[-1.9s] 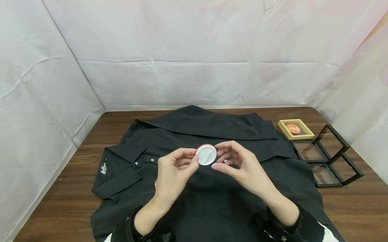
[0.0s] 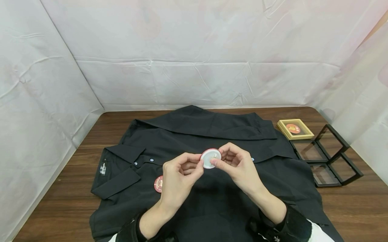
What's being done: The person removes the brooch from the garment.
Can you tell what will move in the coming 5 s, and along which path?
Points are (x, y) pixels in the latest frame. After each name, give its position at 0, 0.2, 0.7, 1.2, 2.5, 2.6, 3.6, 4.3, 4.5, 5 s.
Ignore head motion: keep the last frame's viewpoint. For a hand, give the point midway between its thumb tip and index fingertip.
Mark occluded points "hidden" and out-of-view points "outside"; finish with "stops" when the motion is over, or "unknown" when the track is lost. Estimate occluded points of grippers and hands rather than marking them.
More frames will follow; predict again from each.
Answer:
round red and gold brooch: (211, 159) (211, 158) (210, 158) (208, 155) (209, 156) (210, 156) (242, 155) (274, 147) (282, 144) (298, 142)
left hand: (203, 162) (203, 162) (203, 162) (200, 159) (200, 156) (200, 156) (194, 182) (180, 208) (176, 211) (173, 213)
right hand: (214, 160) (214, 161) (214, 160) (213, 157) (217, 160) (218, 160) (249, 161) (282, 153) (290, 150) (305, 147)

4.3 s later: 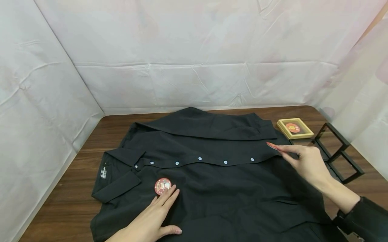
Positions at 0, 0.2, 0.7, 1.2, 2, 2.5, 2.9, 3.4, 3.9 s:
round red and gold brooch: (274, 147) (282, 144) (298, 141) (306, 142) (305, 145) (304, 146) (303, 147) (304, 147) (306, 148)
left hand: (181, 210) (176, 214) (173, 216) (173, 218) stops
right hand: (282, 152) (290, 150) (305, 147) (312, 146) (310, 148) (307, 152) (306, 154) (306, 150) unknown

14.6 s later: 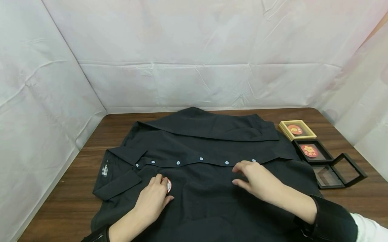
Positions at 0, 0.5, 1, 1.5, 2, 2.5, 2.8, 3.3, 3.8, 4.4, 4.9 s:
round red and white brooch: (167, 186) (167, 185) (167, 185) (166, 184) (165, 182) (163, 180) (162, 179) (160, 177) (159, 174) (159, 171) (160, 168)
left hand: (168, 192) (169, 194) (166, 192) (165, 191) (162, 190) (161, 186) (160, 182) (157, 180) (157, 178) (155, 176) (156, 172)
right hand: (233, 180) (218, 200) (213, 215) (212, 219) (212, 218) (212, 216) (210, 213) (203, 205) (194, 195) (182, 181) (172, 169)

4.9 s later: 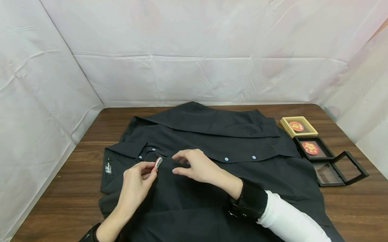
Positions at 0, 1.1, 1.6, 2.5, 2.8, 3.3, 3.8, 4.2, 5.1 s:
left hand: (154, 169) (154, 166) (154, 165) (153, 164) (153, 163) stops
right hand: (171, 166) (163, 160) (164, 162) (164, 164) (164, 166) (164, 168) (164, 167) (165, 161) (160, 156)

